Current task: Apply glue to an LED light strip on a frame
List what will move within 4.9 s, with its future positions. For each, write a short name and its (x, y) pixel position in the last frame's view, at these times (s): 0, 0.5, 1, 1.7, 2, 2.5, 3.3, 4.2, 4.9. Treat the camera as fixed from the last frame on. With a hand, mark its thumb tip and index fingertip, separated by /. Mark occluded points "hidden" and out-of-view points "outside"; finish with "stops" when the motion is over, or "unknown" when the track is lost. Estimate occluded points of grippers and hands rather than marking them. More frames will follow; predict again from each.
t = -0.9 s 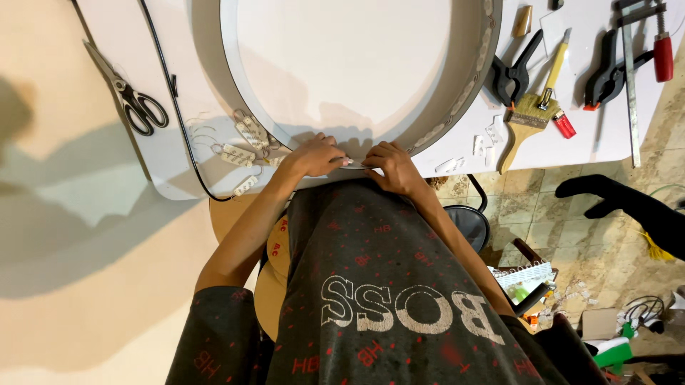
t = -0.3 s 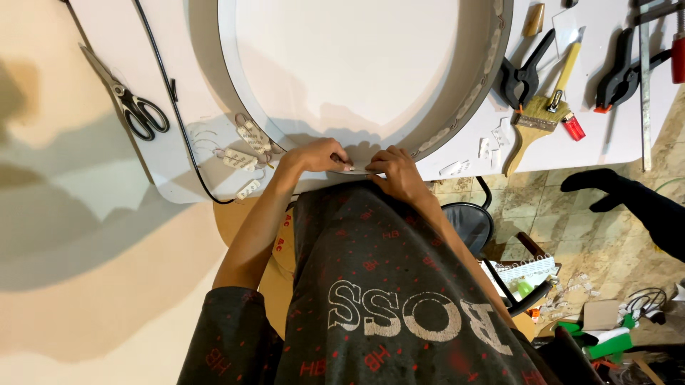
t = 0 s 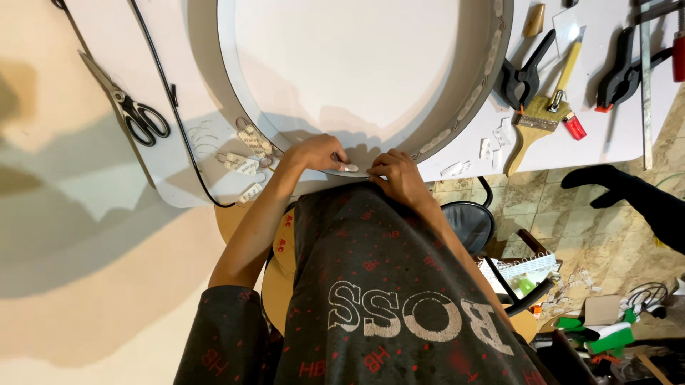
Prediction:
white LED strip module: (351, 168) (359, 166) (360, 169) (362, 170) (362, 170) (365, 170) (364, 170) (365, 168) (359, 165)
left hand: (344, 172)/(347, 167) (353, 170)/(344, 168) (355, 172)/(353, 169) (359, 171)/(361, 168) (358, 172)/(361, 168) (358, 172)/(362, 168) (361, 172)/(362, 170) (364, 167)/(359, 168) (351, 178)/(351, 165)
right hand: (370, 179)/(372, 175) (371, 173)/(373, 173) (377, 174)/(373, 171) (380, 172)/(374, 168) (382, 172)/(374, 169) (382, 172)/(374, 168) (382, 171)/(375, 168) (376, 168)/(375, 164) (367, 162)/(369, 167)

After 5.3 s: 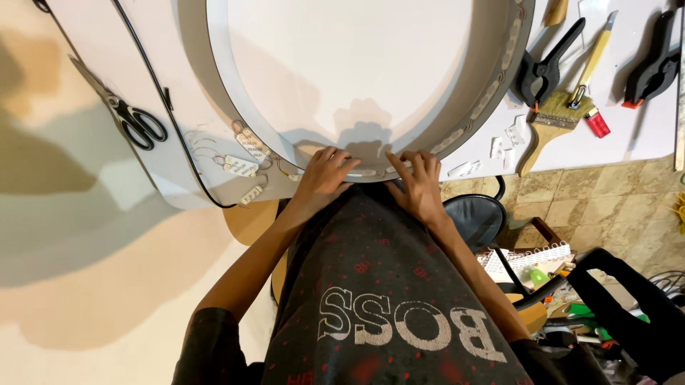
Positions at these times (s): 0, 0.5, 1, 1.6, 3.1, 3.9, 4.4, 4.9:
left hand: (349, 184)/(357, 164) (350, 182)/(354, 172) (361, 188)/(359, 172) (362, 176)/(363, 173) (355, 179)/(359, 176) (356, 178)/(348, 179) (356, 178)/(359, 176) (355, 180)/(356, 180)
right hand: (389, 180)/(388, 155) (375, 184)/(369, 165) (383, 184)/(378, 166) (394, 178)/(390, 178) (375, 193)/(374, 175) (385, 184)/(380, 184) stops

